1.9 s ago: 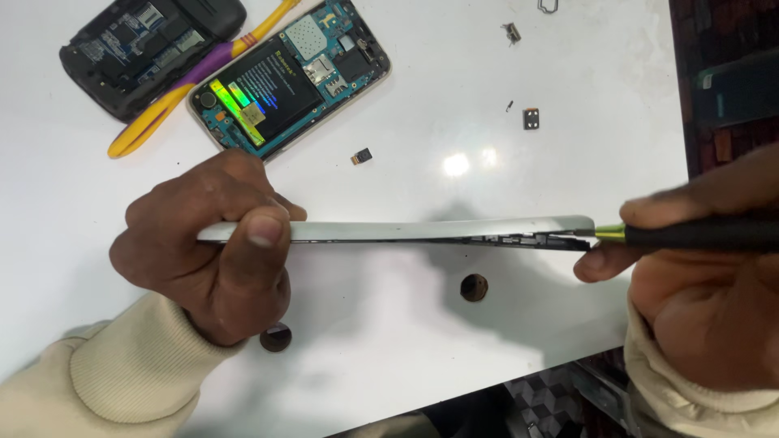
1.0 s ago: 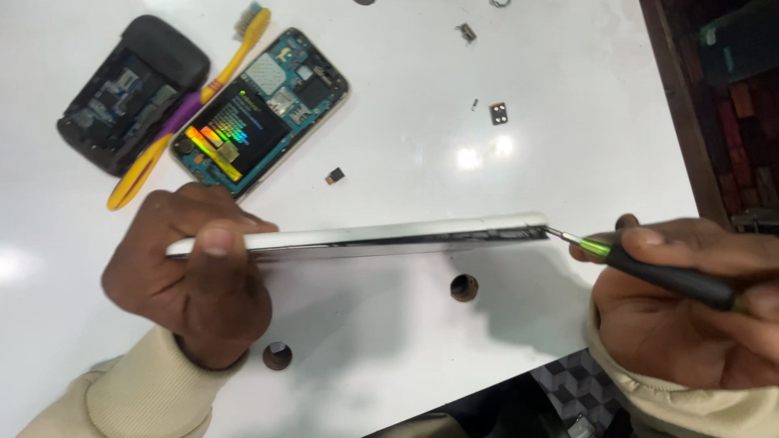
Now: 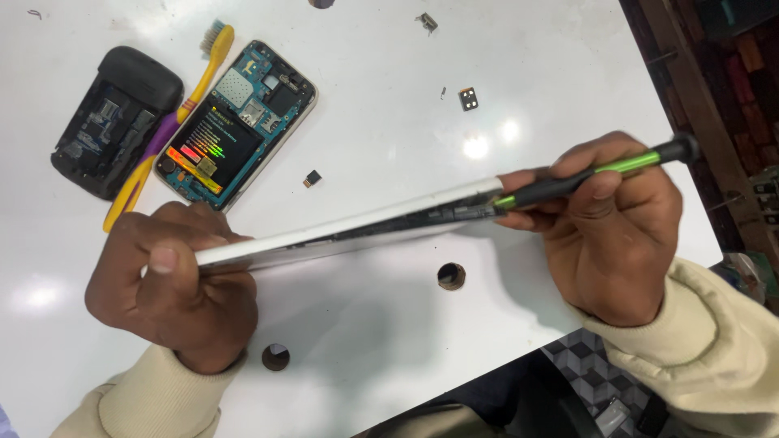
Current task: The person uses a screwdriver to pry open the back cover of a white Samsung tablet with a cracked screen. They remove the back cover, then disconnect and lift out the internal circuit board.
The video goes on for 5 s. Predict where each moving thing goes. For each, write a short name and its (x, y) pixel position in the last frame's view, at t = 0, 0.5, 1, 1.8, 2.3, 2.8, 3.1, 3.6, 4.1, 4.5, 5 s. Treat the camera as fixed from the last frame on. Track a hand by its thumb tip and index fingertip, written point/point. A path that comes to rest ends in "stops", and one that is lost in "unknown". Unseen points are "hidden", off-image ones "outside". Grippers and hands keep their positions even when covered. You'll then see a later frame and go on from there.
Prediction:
white Samsung tablet with cracked screen: (347, 230) (311, 192) (348, 189) (354, 175) (381, 172) (393, 176) (397, 187) (386, 194) (393, 191) (399, 173) (351, 147)
green and black screwdriver: (578, 179) (546, 103) (563, 78) (516, 172) outside outside outside (460, 18) (545, 26) (571, 219) (579, 211)
left hand: (163, 237)/(204, 256) (148, 219)/(173, 205) (228, 210)/(232, 217) (408, 186)/(404, 137) (352, 90)/(346, 37) (419, 109)/(392, 23) (436, 140)/(399, 38) (426, 137)/(399, 86) (401, 103)/(391, 76) (394, 157)/(384, 140) (302, 157)/(315, 125)
right hand: (603, 176)/(561, 182) (560, 84)/(522, 112) (570, 61)/(534, 87) (498, 192)/(498, 163) outside outside outside (451, 33)/outside (604, 14)/outside (536, 224)/(526, 134) (513, 226)/(508, 155)

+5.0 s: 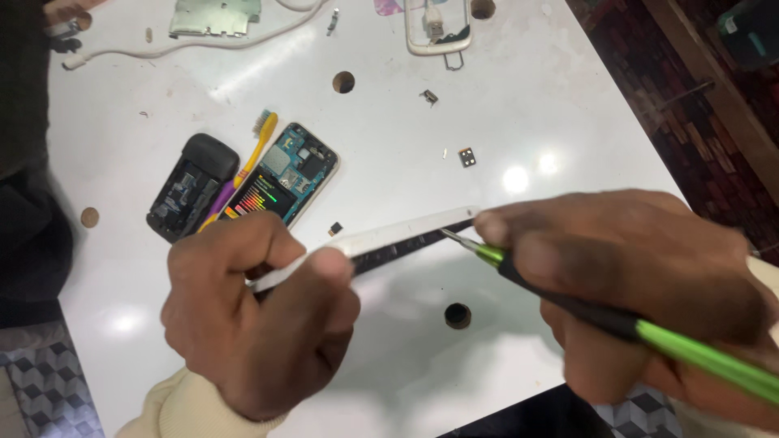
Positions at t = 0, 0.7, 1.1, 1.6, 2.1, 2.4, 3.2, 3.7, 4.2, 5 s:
white Samsung tablet with cracked screen: (371, 253) (440, 240) (459, 221) (445, 230) (419, 246) (418, 252) (443, 243) (451, 250) (454, 248) (444, 238)
green and black screwdriver: (615, 320) (698, 304) (713, 282) (728, 243) (677, 224) (665, 195) outside (772, 309) (762, 227) outside
left hand: (330, 258)/(334, 245) (420, 401)/(416, 269) (447, 392)/(446, 266) (418, 381)/(458, 255) (390, 387)/(456, 253) (391, 382)/(447, 246) (366, 345)/(429, 228) (380, 362)/(441, 247) (369, 357)/(436, 243) (375, 347)/(430, 240)
right hand: (544, 327)/(529, 258) (608, 295)/(595, 224) (678, 310)/(672, 249) (592, 322)/(604, 225) (536, 226)/(567, 150) (584, 196)/(582, 182) (762, 257)/outside (630, 330)/(665, 204) (699, 287)/(699, 193) outside

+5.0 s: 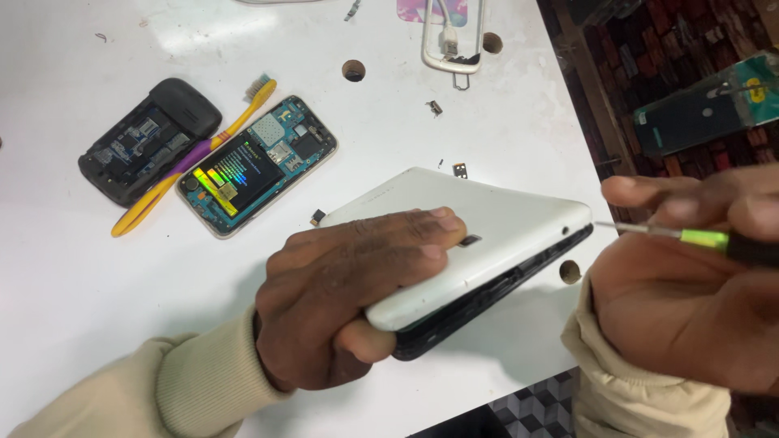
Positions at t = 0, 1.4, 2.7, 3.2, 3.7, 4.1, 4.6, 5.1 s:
white Samsung tablet with cracked screen: (460, 246) (455, 249) (375, 222) (364, 174) (388, 179) (429, 226) (443, 247) (446, 254)
green and black screwdriver: (742, 247) (726, 186) (604, 156) (514, 234) (499, 256) (527, 195) (570, 230) (541, 168)
left hand: (387, 344)/(433, 247) (362, 350)/(410, 258) (254, 124)/(315, 152) (231, 92)/(296, 122) (266, 94)/(308, 141) (358, 116)/(366, 172) (393, 134)/(408, 174) (405, 139)/(430, 141)
right hand: (771, 290)/(719, 213) outside/(705, 151) (538, 166)/(635, 145) (480, 214)/(502, 229) (461, 227)/(480, 216) (450, 202)/(516, 83) (479, 235)/(528, 137) (494, 168)/(492, 117)

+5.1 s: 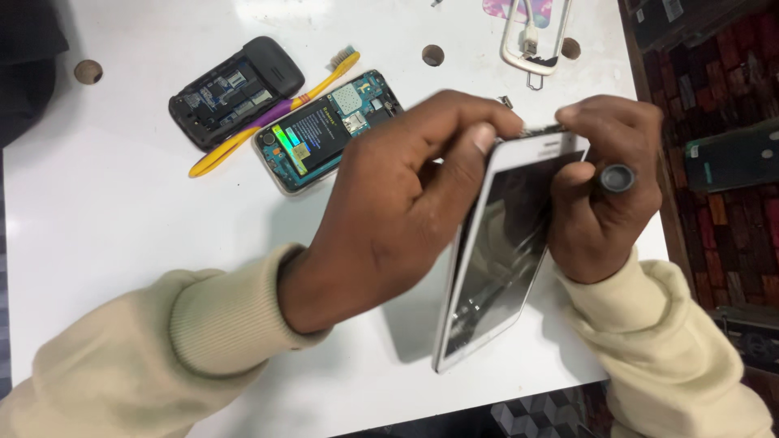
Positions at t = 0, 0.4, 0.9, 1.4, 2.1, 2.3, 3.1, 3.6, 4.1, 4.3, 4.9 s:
white Samsung tablet with cracked screen: (505, 249) (442, 146) (452, 163) (477, 166) (548, 191) (553, 200) (566, 203) (568, 207) (568, 217) (558, 197) (564, 202)
green and black screwdriver: (615, 180) (497, 291) (523, 326) (590, 283) (682, 217) (708, 205) (684, 171) (665, 166) (642, 184) (646, 224) (609, 274)
left hand: (493, 131)/(514, 137) outside/(401, 15) (362, 34)/(395, 42) (417, 107)/(388, 49) (456, 187)/(410, 162) (464, 195)/(417, 175) (478, 201)/(444, 180) (484, 204)/(459, 193) (475, 220)/(464, 217) (462, 205)/(465, 186) (477, 213)/(469, 209)
right hand: (567, 173)/(569, 124) (443, 310)/(453, 189) (483, 243)/(492, 222) (527, 219)/(550, 181) (624, 194)/(627, 172) (679, 191)/(666, 173) outside/(678, 131) outside/(685, 156) (705, 119)/(646, 185) (700, 246)/(639, 221) (546, 295)/(599, 292)

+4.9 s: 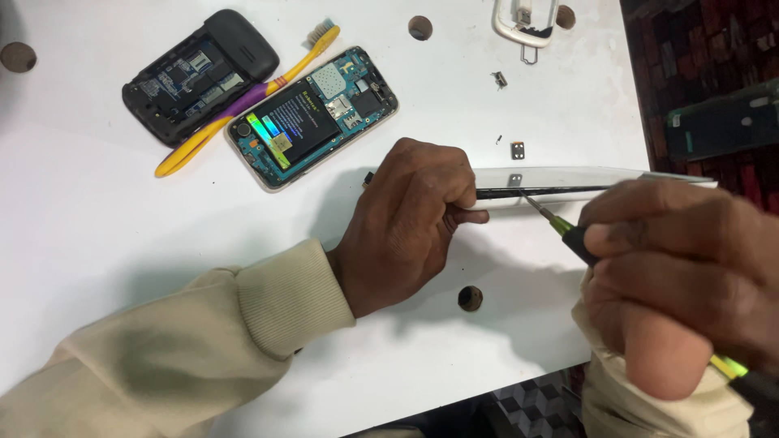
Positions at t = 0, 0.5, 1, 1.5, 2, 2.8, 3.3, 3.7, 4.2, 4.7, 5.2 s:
white Samsung tablet with cracked screen: (560, 186) (556, 172) (547, 194) (548, 191) (554, 174) (549, 175) (547, 160) (551, 173) (554, 190) (562, 186) (563, 184)
green and black screwdriver: (609, 262) (660, 216) (636, 172) (666, 250) (632, 284) (677, 193) (653, 123) (655, 121) (653, 185) (615, 313) (624, 327)
left hand: (469, 199)/(463, 197) (493, 206)/(485, 188) (482, 224)/(484, 228) (473, 231)/(485, 227) (472, 211)/(482, 217) (507, 219)/(501, 207) (504, 200)/(487, 175) (530, 243)/(512, 196) (502, 264)/(544, 185) (476, 235)/(526, 188) (524, 288)/(524, 197)
right hand: (544, 284)/(598, 280) (768, 234)/(685, 198) (629, 146)/(636, 169) (583, 241)/(587, 259) (663, 296)/(689, 267) (653, 189)/(672, 161) outside/(627, 101) (767, 18)/(649, 122) (634, 117)/(621, 168) (572, 302)/(603, 282) (556, 298)/(611, 294)

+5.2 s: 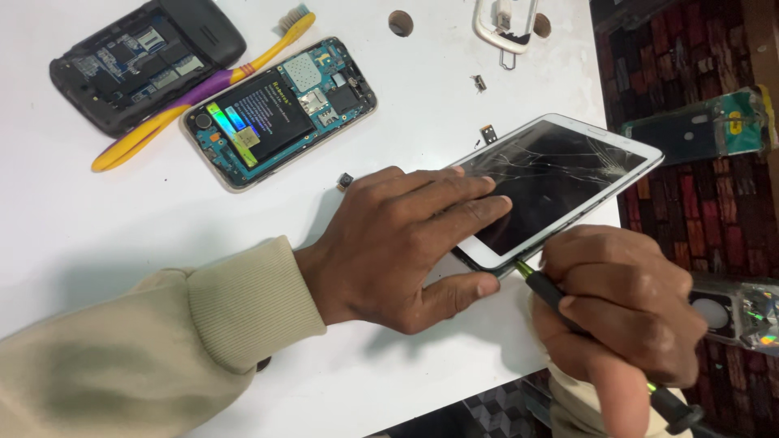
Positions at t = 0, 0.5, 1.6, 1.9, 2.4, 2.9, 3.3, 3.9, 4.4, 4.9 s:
white Samsung tablet with cracked screen: (536, 190) (530, 189) (541, 197) (538, 197) (538, 210) (533, 214) (533, 215) (532, 217) (537, 228) (538, 231)
green and black screwdriver: (590, 331) (597, 290) (598, 303) (590, 312) (711, 265) (671, 280) (638, 300) (667, 282) (699, 279) (718, 278)
left hand: (497, 292)/(497, 201) (485, 270)/(488, 206) (484, 261)/(489, 207) (478, 246)/(482, 197) (468, 250)/(483, 221) (469, 253)/(481, 224) (465, 252)/(475, 220) (467, 249)/(473, 226) (476, 266)/(481, 234) (467, 264)/(475, 239)
right hand: (527, 302)/(578, 298) (556, 254)/(622, 273) (584, 324)/(609, 309) (595, 344)/(607, 299) (732, 229)/(703, 255) (654, 259)/(668, 279) (620, 287)/(658, 295) (605, 241)/(669, 256) outside/(711, 263) (773, 243)/(725, 262)

